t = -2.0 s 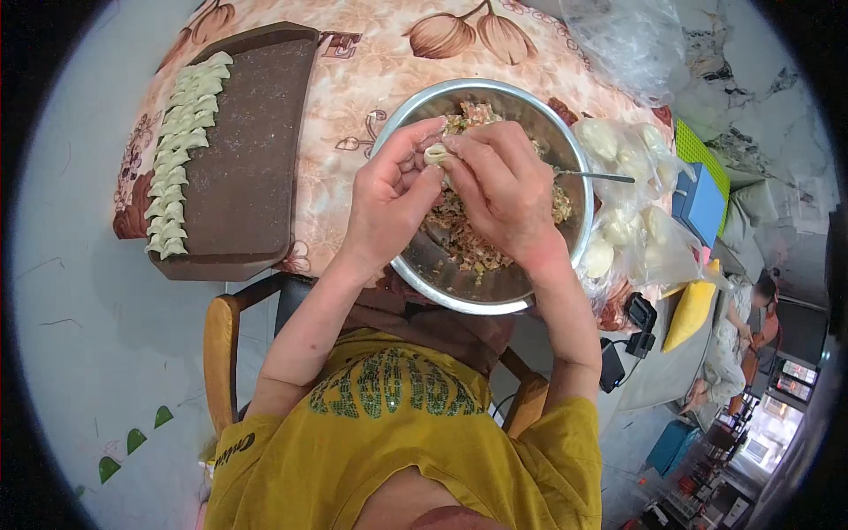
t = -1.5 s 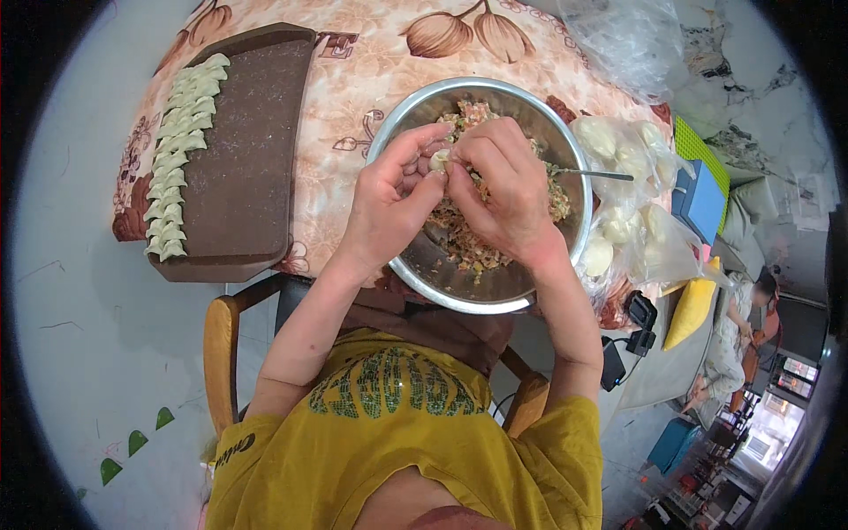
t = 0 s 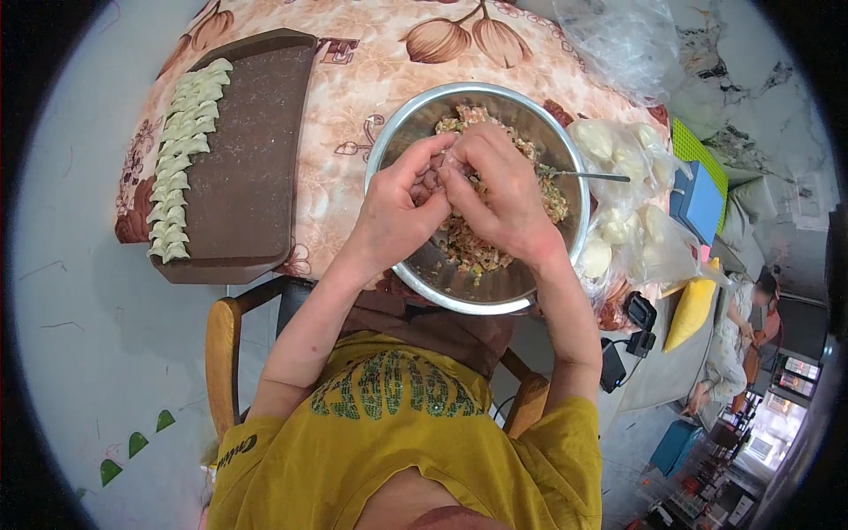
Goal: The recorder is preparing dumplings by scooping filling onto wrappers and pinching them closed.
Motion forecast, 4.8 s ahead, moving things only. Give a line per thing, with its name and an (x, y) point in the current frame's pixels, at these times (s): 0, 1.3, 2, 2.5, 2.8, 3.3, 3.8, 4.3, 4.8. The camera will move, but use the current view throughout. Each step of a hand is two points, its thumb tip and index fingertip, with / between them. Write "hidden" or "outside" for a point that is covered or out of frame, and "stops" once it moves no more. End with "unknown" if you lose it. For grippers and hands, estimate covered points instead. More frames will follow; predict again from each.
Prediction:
crescent-shaped dumpling: (441, 162) (432, 144) (436, 147) (436, 151) (436, 150) (436, 154) stops
left hand: (450, 183)/(456, 140) (427, 157)/(424, 122) (433, 162)/(429, 127) (435, 166)/(433, 129) (434, 164)/(432, 130) (435, 168)/(435, 132) (436, 170)/(435, 134) stops
right hand: (450, 173)/(459, 166) (463, 158)/(467, 151) (467, 154)/(467, 146) (462, 153)/(472, 143) (463, 152)/(469, 143) (458, 154)/(470, 143) stops

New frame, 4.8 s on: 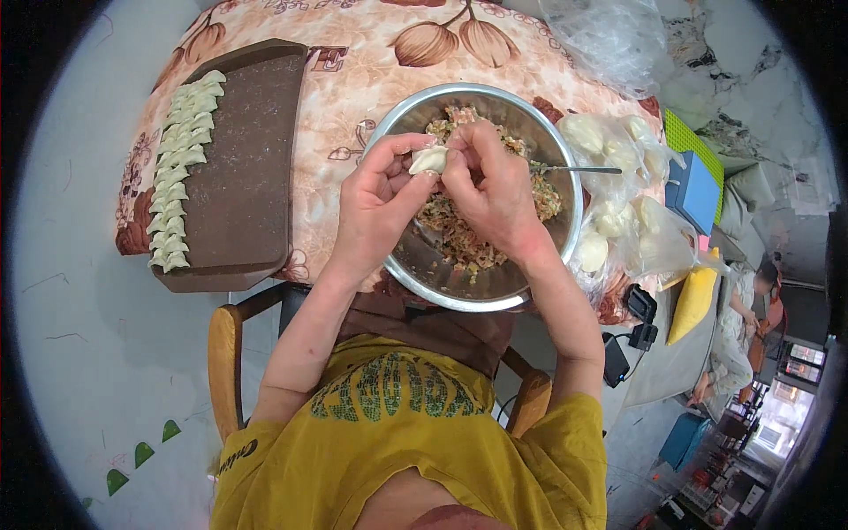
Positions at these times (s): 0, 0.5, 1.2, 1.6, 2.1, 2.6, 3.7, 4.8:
crescent-shaped dumpling: (428, 160) (428, 161) (429, 162) (431, 164) (429, 166) (431, 168) (433, 167) (437, 179)
left hand: (430, 175)/(431, 139) (428, 169)/(428, 142) (427, 171)/(429, 145) (425, 168)/(428, 149) (426, 167)/(430, 150) stops

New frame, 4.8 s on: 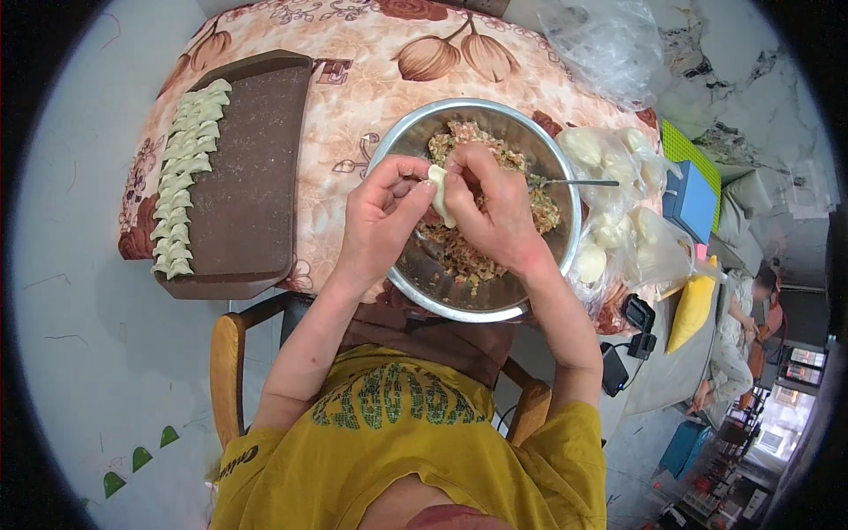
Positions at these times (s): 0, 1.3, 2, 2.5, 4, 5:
crescent-shaped dumpling: (440, 192) (445, 196) (446, 199) (446, 207) (424, 159) (403, 141)
left hand: (429, 186)/(435, 170) (434, 187)/(436, 175) (434, 189)/(438, 177) (433, 191)/(439, 180) (411, 171)/(405, 143) (403, 154)/(401, 129)
right hand: (453, 178)/(455, 170) (453, 179)/(456, 166) (452, 179)/(455, 165) (452, 179)/(453, 169) (454, 184)/(458, 186) (497, 141)/(469, 164)

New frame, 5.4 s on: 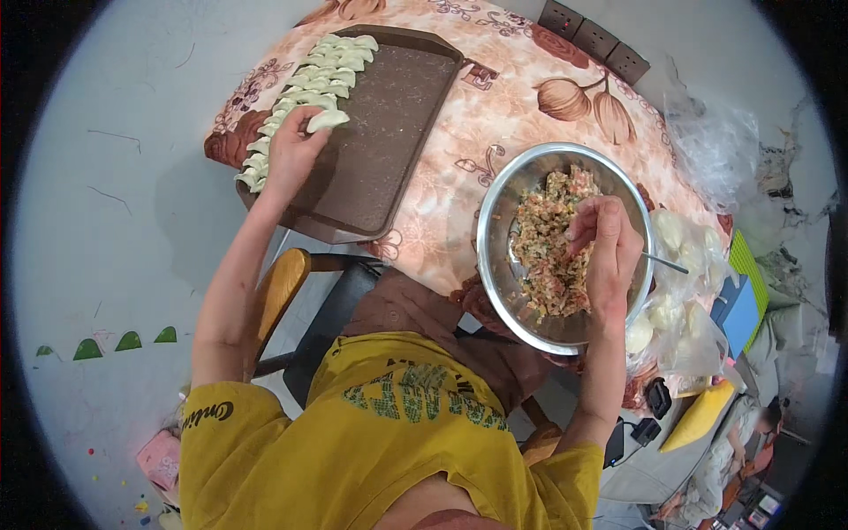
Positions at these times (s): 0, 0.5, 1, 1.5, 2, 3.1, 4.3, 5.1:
left hand: (331, 127)/(328, 111) (314, 126)/(321, 109) (312, 129)/(318, 110) (313, 121)/(317, 105) (310, 121)/(318, 103) (326, 97)/(331, 80) (543, 232)/(556, 225) (540, 235)/(551, 232)
right hand: (612, 201)/(580, 210) (599, 200)/(574, 212) (595, 202)/(573, 215) (595, 201)/(576, 219) (604, 205)/(589, 223) (647, 348)/(650, 349) (661, 329)/(669, 322) (649, 287)/(665, 286)

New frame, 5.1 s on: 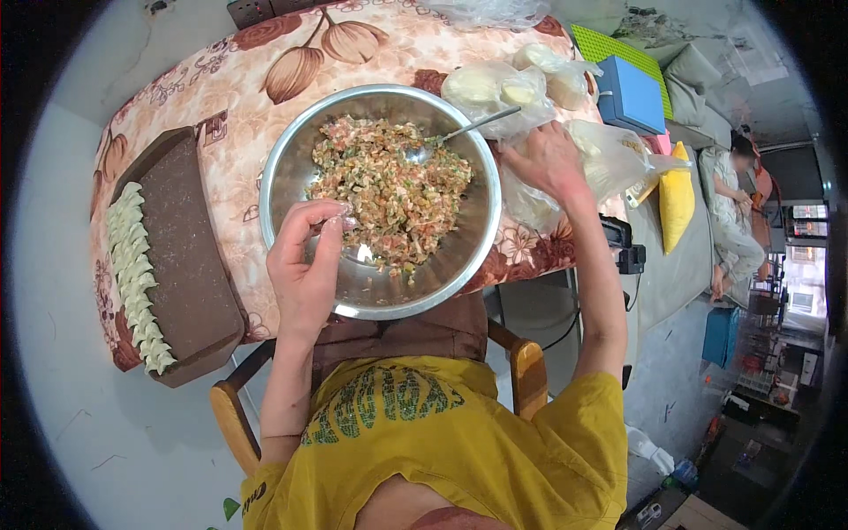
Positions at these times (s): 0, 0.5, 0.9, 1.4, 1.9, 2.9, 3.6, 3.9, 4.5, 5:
left hand: (332, 223)/(340, 210) (336, 227)/(343, 214) (334, 226)/(343, 214) (333, 229)/(341, 217) (333, 227)/(341, 217) (361, 242)/(369, 227) (367, 228)/(359, 210) (363, 215)/(364, 209) (363, 213)/(364, 210) (338, 197)/(350, 200)
right hand: (512, 148)/(529, 132) (548, 166)/(555, 159) (539, 222)/(542, 220) (551, 200)/(557, 199) (545, 202)/(549, 203) (575, 194)/(580, 187) (382, 218)/(379, 205) (380, 209)/(383, 200) (381, 209)/(385, 203) (398, 207)/(388, 190)

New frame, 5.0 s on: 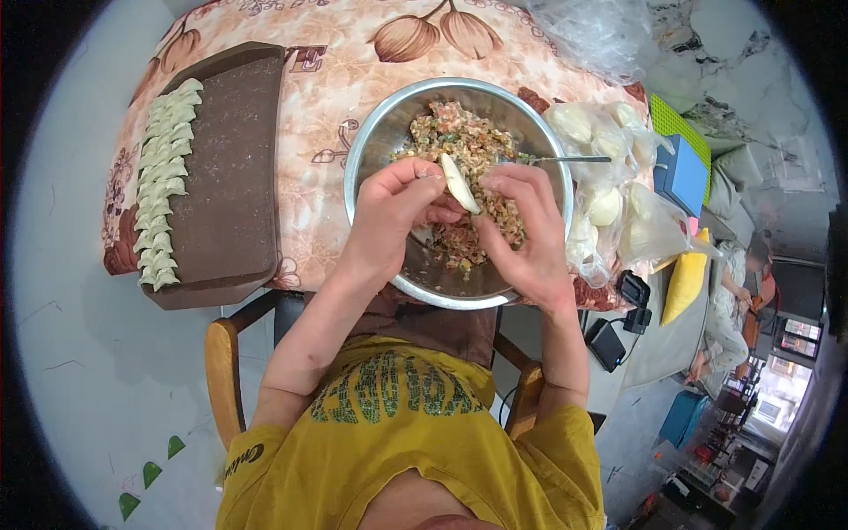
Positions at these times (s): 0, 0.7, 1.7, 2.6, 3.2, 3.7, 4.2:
round dumpling wrapper: (457, 184) (471, 192) (458, 195) (453, 200) (450, 189) (451, 193) (481, 145)
round dumpling wrapper: (461, 183) (483, 196) (487, 196) (549, 210) (593, 233) (603, 236) (603, 236)
left hand: (437, 176)/(448, 182) (462, 206)/(459, 193) (442, 187)/(450, 186) (439, 178)/(451, 171) (435, 182)/(446, 161) (436, 197)/(447, 154) (441, 171)/(455, 163)
right hand: (490, 206)/(491, 188) (485, 201)/(477, 201) (485, 189)/(483, 180) (561, 197)/(556, 188) (581, 246)/(585, 240) (523, 200)/(529, 191) (490, 177)/(493, 161)

